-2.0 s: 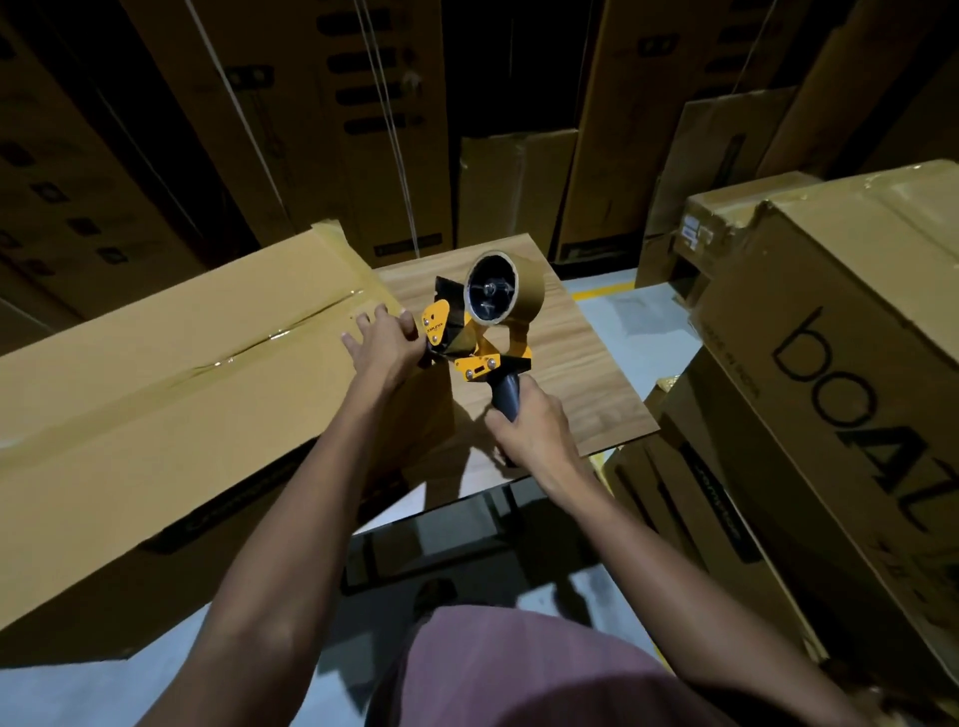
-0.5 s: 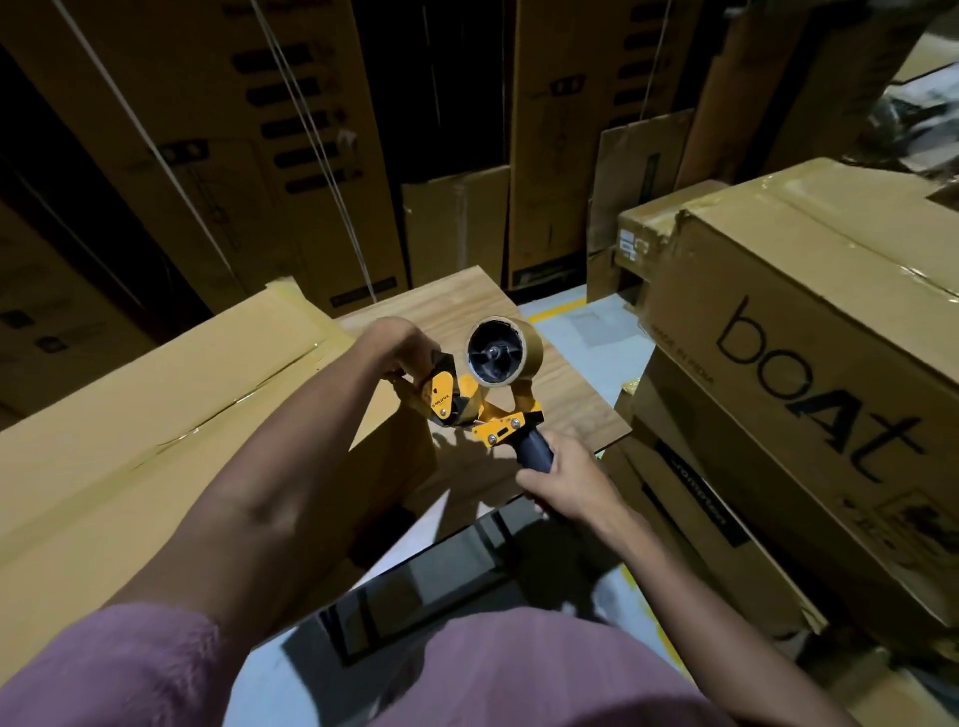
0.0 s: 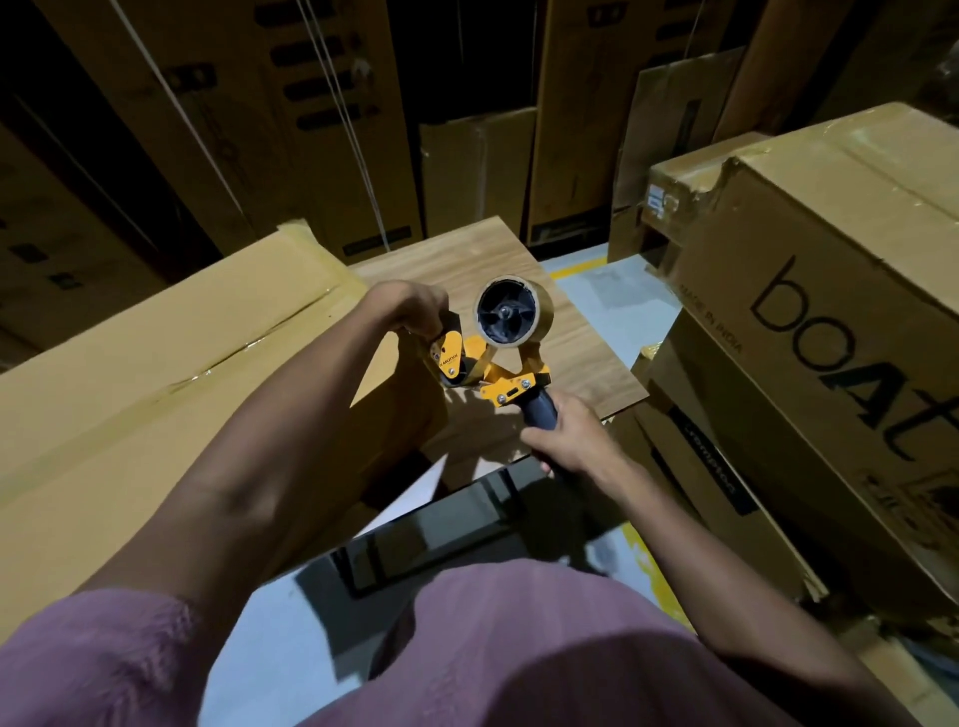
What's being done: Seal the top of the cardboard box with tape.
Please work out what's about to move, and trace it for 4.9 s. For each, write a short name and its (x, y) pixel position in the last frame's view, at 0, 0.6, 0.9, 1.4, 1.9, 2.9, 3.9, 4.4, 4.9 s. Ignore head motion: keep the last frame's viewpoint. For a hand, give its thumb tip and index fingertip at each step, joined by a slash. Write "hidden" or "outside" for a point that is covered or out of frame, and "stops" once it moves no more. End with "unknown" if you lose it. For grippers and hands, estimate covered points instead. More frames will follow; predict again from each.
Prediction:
yellow and black tape dispenser: (499, 363) (535, 386) (534, 397) (504, 384) (492, 385) stops
left hand: (424, 338)/(432, 340) (441, 354)/(440, 353) (448, 349)/(442, 293) (439, 349)/(396, 289) (386, 325)/(335, 277) (322, 281)/(294, 266) (311, 268)/(299, 267) stops
right hand: (525, 434)/(533, 414) (539, 454)/(545, 452) (514, 435)/(517, 438) (460, 398)/(456, 411) (413, 331)/(413, 323) (346, 269)/(354, 309) (318, 253)/(321, 247) (305, 249)/(306, 231) (288, 225)/(291, 243)

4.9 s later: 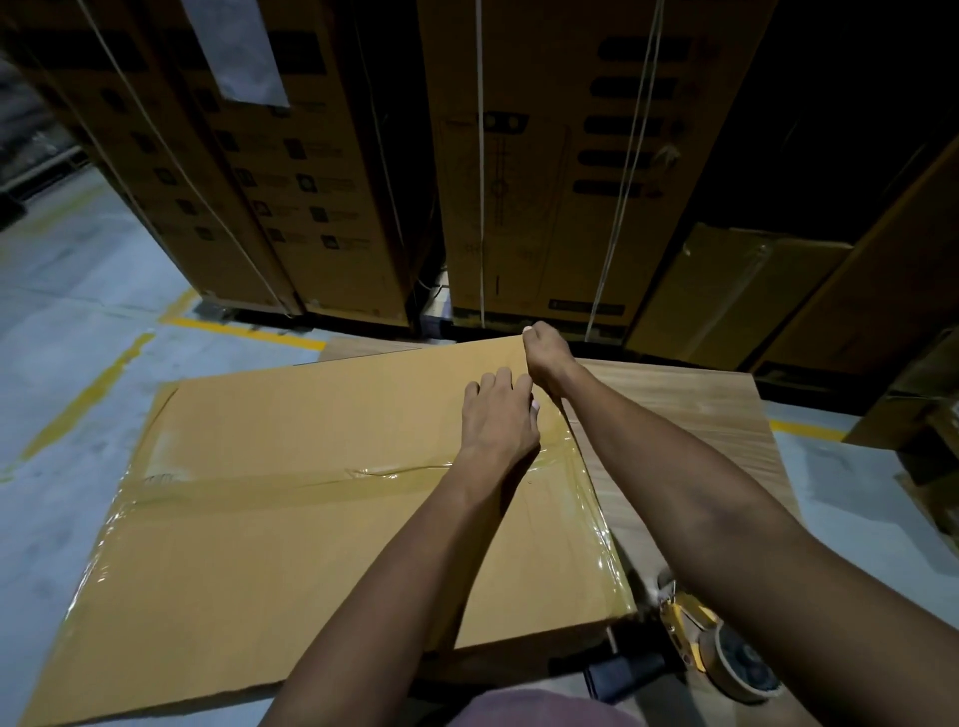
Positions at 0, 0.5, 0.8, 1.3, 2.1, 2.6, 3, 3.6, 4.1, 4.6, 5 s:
left hand: (534, 398)/(522, 385) (528, 404)/(522, 388) (527, 405)/(520, 381) (533, 405)/(520, 387) (416, 485)/(413, 439) (222, 573)/(213, 526) (87, 632)/(77, 596) outside/(73, 620) outside/(61, 638) (8, 705)/(41, 607) (130, 525)/(138, 479)
right hand: (529, 327)/(522, 341) (551, 407)/(536, 403) (554, 399)/(543, 424) (593, 504)/(599, 531) (610, 518)/(610, 523) (382, 569)/(422, 522) (179, 645)/(229, 573) (135, 610)/(194, 542) (134, 611)/(200, 543) (133, 616)/(199, 547) (126, 626)/(195, 549)

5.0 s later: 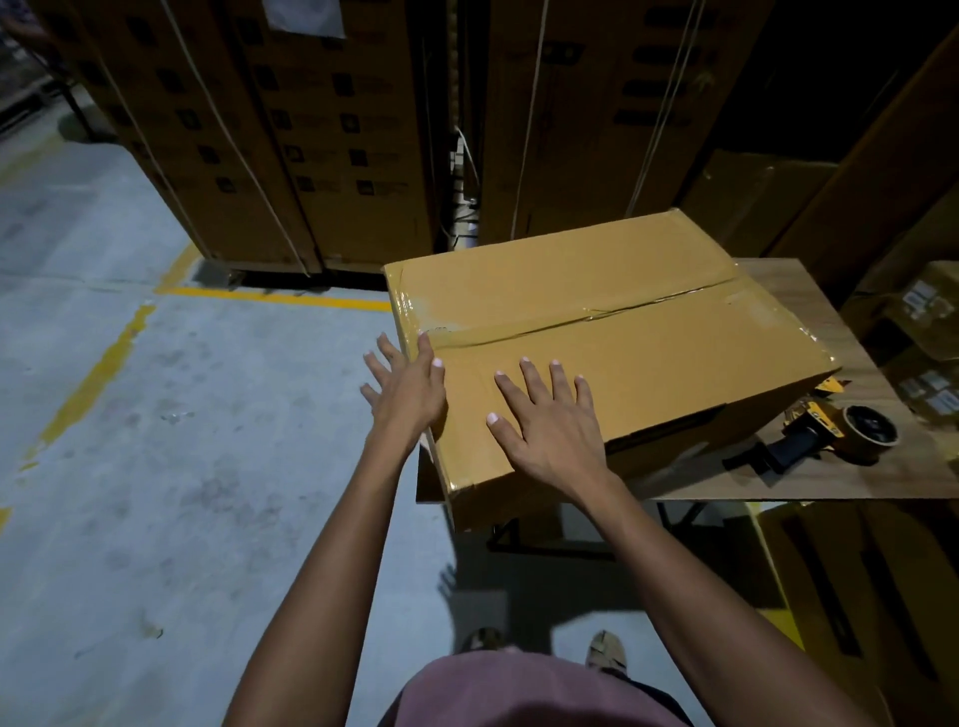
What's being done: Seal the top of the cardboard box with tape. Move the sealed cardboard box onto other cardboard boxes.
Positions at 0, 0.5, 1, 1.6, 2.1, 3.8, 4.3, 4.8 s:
large taped cardboard box: (592, 345) (592, 345) (592, 345) (592, 345) (592, 345) hidden hidden outside
left hand: (434, 361)/(415, 331) (402, 273)/(396, 265) (396, 272)/(389, 269) (389, 343)/(373, 319) (397, 363)/(383, 341) unknown
right hand: (494, 413)/(503, 368) (493, 413)/(502, 367) (493, 415)/(504, 372) (554, 463)/(638, 410) (593, 471)/(704, 410) unknown

